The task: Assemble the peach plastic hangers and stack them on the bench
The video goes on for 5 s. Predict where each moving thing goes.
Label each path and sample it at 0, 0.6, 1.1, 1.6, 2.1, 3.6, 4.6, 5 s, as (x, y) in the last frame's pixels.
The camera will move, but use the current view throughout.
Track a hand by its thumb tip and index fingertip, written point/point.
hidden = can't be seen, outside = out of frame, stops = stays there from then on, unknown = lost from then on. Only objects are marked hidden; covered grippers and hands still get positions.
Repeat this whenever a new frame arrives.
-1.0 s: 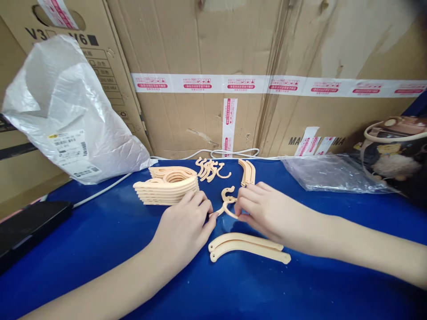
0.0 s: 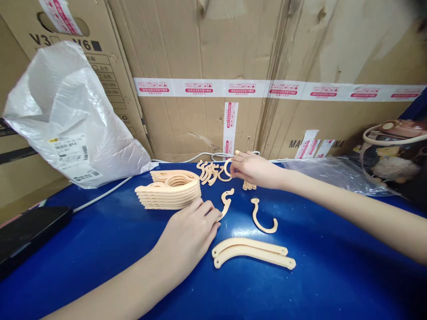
peach plastic hanger hook: (258, 223) (258, 223) (258, 223) (258, 223) (258, 223) (258, 223) (261, 223) (267, 188)
peach plastic hanger hook: (227, 165) (221, 173) (229, 176) stops
long curved peach hanger arm: (253, 252) (253, 252) (253, 252) (253, 252) (253, 252) (253, 252) (254, 254) (280, 278)
short notched peach hanger end piece: (226, 204) (225, 206) (224, 208) (231, 212) (231, 212) hidden (239, 205) (239, 205)
short notched peach hanger end piece: hidden hidden (216, 175) (215, 175) (219, 165) (231, 209) stops
left hand: (216, 221)/(218, 223) (215, 221)/(218, 224) (211, 224)/(214, 227) (211, 222)/(215, 227) (207, 221)/(215, 227) (210, 223)/(224, 214) (239, 256)/(234, 257) (249, 254)/(241, 250)
right hand: (232, 173)/(234, 175) (223, 179)/(227, 177) (223, 167)/(227, 166) (219, 167)/(212, 169) (228, 160)/(228, 160) (238, 203)/(233, 202) (266, 206)/(269, 211) (253, 205)/(255, 205)

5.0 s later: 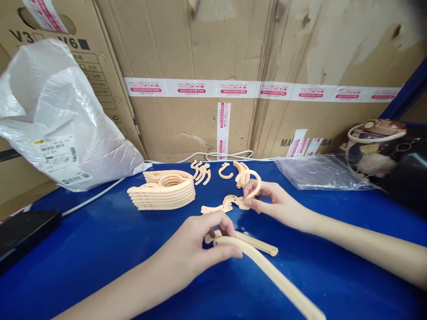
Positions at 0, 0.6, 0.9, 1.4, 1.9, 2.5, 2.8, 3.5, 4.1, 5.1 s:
peach plastic hanger hook: (258, 185) (250, 193) (249, 192) (251, 190) (247, 192) (247, 196) (247, 197) (249, 195) stops
long curved peach hanger arm: (269, 269) (180, 233) (194, 230) (207, 219) (209, 219) (213, 220) (213, 225) (204, 227) (203, 229) (199, 228)
left hand: (239, 248)/(232, 245) (212, 238)/(209, 243) (227, 233)/(216, 245) (233, 223)/(235, 224) (235, 226)/(237, 229) (236, 231)/(241, 224) (238, 233)/(241, 232) (230, 230)/(236, 220) (230, 231)/(237, 212) (232, 226)/(228, 231)
right hand: (244, 201)/(246, 201) (239, 216)/(240, 207) (240, 212)/(241, 201) (246, 202)/(240, 187) (246, 205)/(236, 188) (246, 210)/(232, 186) (246, 212)/(233, 186) (243, 209)/(237, 184) (244, 204)/(237, 183) (243, 213)/(239, 186)

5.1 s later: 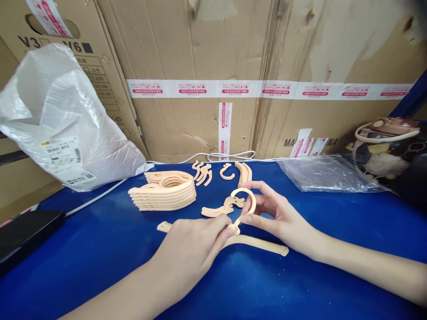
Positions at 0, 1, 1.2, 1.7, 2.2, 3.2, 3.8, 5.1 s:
peach plastic hanger hook: (252, 198) (224, 190) (229, 194) (228, 194) (235, 197) (233, 200) (244, 199) (248, 198)
long curved peach hanger arm: (198, 230) (191, 255) (193, 260) (193, 262) (212, 238) (197, 240) (245, 238) (247, 226)
long curved peach hanger arm: (253, 242) (249, 229) (247, 230) (246, 234) (251, 232) (242, 198) (247, 190) (250, 191)
short notched peach hanger end piece: (221, 211) (221, 211) (221, 211) (221, 211) (221, 211) (221, 211) hidden (212, 210)
left hand: (231, 228)/(228, 234) (229, 215)/(231, 210) (231, 219)/(235, 214) (235, 222)/(233, 225) (232, 227)/(232, 239) (236, 240)/(233, 236) (239, 247)/(247, 232) (217, 210)/(219, 205)
right hand: (242, 216)/(239, 187) (241, 230)/(245, 239) (239, 233)/(242, 236) (239, 235)/(246, 243) (239, 234)/(252, 241) (244, 222)/(235, 214) (259, 197)/(255, 203) (247, 230)/(252, 230)

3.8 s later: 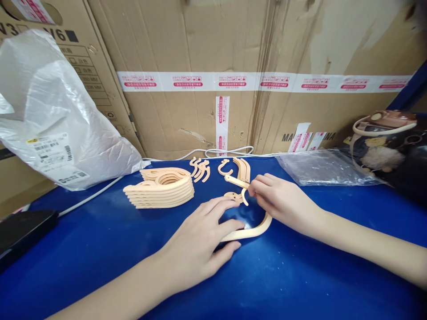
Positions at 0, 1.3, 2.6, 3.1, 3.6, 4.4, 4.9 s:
peach plastic hanger hook: (243, 195) (246, 194) (246, 196) (247, 193) (249, 196) (246, 201) (246, 207)
long curved peach hanger arm: (244, 234) (246, 221) (246, 225) (246, 226) (246, 227) (245, 225) (245, 229)
long curved peach hanger arm: (246, 186) (249, 187) (252, 188) (252, 184) (253, 188) (250, 192) (250, 199)
short notched peach hanger end piece: hidden (210, 206) (224, 227) (222, 227) (222, 227) (223, 229) (222, 233)
left hand: (238, 243)/(246, 228) (215, 206)/(217, 201) (226, 232)/(219, 236) (231, 231)/(221, 240) (231, 232)/(223, 234) (229, 230)/(216, 229) (230, 232)/(215, 234)
right hand: (257, 193)/(254, 199) (246, 226)/(251, 226) (244, 233)/(237, 229) (243, 232)/(239, 230) (245, 233)/(235, 228) (243, 230)/(234, 231) (241, 236)/(242, 243)

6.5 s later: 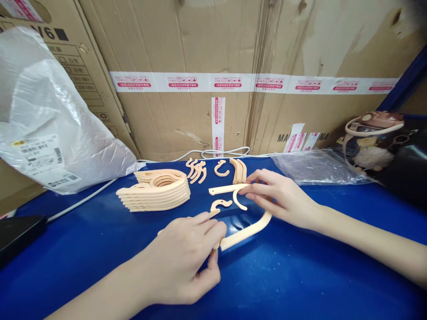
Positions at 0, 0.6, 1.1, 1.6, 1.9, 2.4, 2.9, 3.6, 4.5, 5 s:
peach plastic hanger hook: (236, 196) (237, 189) (237, 189) (234, 209) (232, 224) (230, 241) hidden hidden hidden hidden
long curved peach hanger arm: (248, 232) (244, 233) (243, 238) (243, 248) (247, 260) (210, 277) hidden hidden (188, 216) (191, 215)
long curved peach hanger arm: (239, 188) (243, 181) (244, 182) (232, 210) (246, 222) (241, 261) (218, 235) (213, 235) (225, 224) (232, 224)
short notched peach hanger end piece: (214, 210) (214, 210) (214, 210) (214, 210) (214, 210) (222, 194) (276, 226) (261, 212) (251, 215) (250, 219)
short notched peach hanger end piece: (216, 244) (223, 212) (237, 221) (214, 221) (200, 220) (223, 224) (225, 206) (220, 202) (227, 201) (228, 207)
left hand: (212, 251)/(214, 258) (211, 235)/(235, 234) (221, 246)/(239, 239) (225, 246)/(243, 244) (227, 250)/(243, 253) (217, 235)/(223, 245) (210, 215)/(215, 217) (214, 211)/(218, 211) (234, 226)/(233, 229) (235, 226)/(237, 227)
right hand: (251, 196)/(239, 195) (252, 190)/(247, 192) (249, 194)/(247, 196) (244, 222)/(240, 223) (240, 203)/(230, 202) (237, 188)/(239, 189) (249, 202)/(239, 203) (253, 221)/(237, 203) (250, 215)/(261, 230) (248, 224)/(253, 231)

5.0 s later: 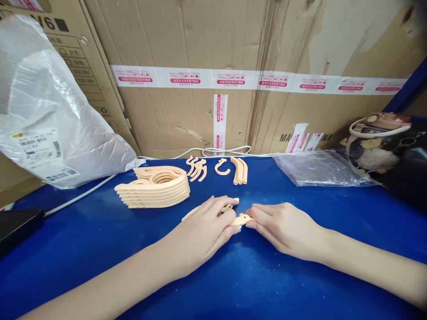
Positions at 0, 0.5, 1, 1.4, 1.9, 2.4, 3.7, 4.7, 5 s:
long curved peach hanger arm: (232, 223) (232, 221) (232, 222) (233, 222) (233, 222) (233, 223) (219, 235) (235, 250) (235, 255)
short notched peach hanger end piece: (252, 219) (252, 217) (252, 220) (259, 222) (260, 222) (260, 224) (263, 234) (245, 227) (250, 249)
short notched peach hanger end piece: (228, 206) (225, 207) (225, 208) (225, 208) (226, 208) (226, 208) (232, 206) (219, 189) (217, 188)
left hand: (235, 225)/(238, 227) (234, 224)/(233, 228) (234, 226)/(233, 229) (235, 226)/(234, 229) (236, 227)/(236, 230) (236, 228)/(233, 234) (239, 237)/(237, 228) (223, 214)/(228, 209) (225, 214)/(229, 203)
right hand: (249, 224)/(254, 231) (247, 221)/(255, 229) (250, 223)/(253, 223) (250, 223)/(248, 223) (249, 224)/(245, 222) (248, 226)/(246, 222) (251, 233)/(251, 230) (268, 229)/(255, 246) (257, 271)/(250, 262)

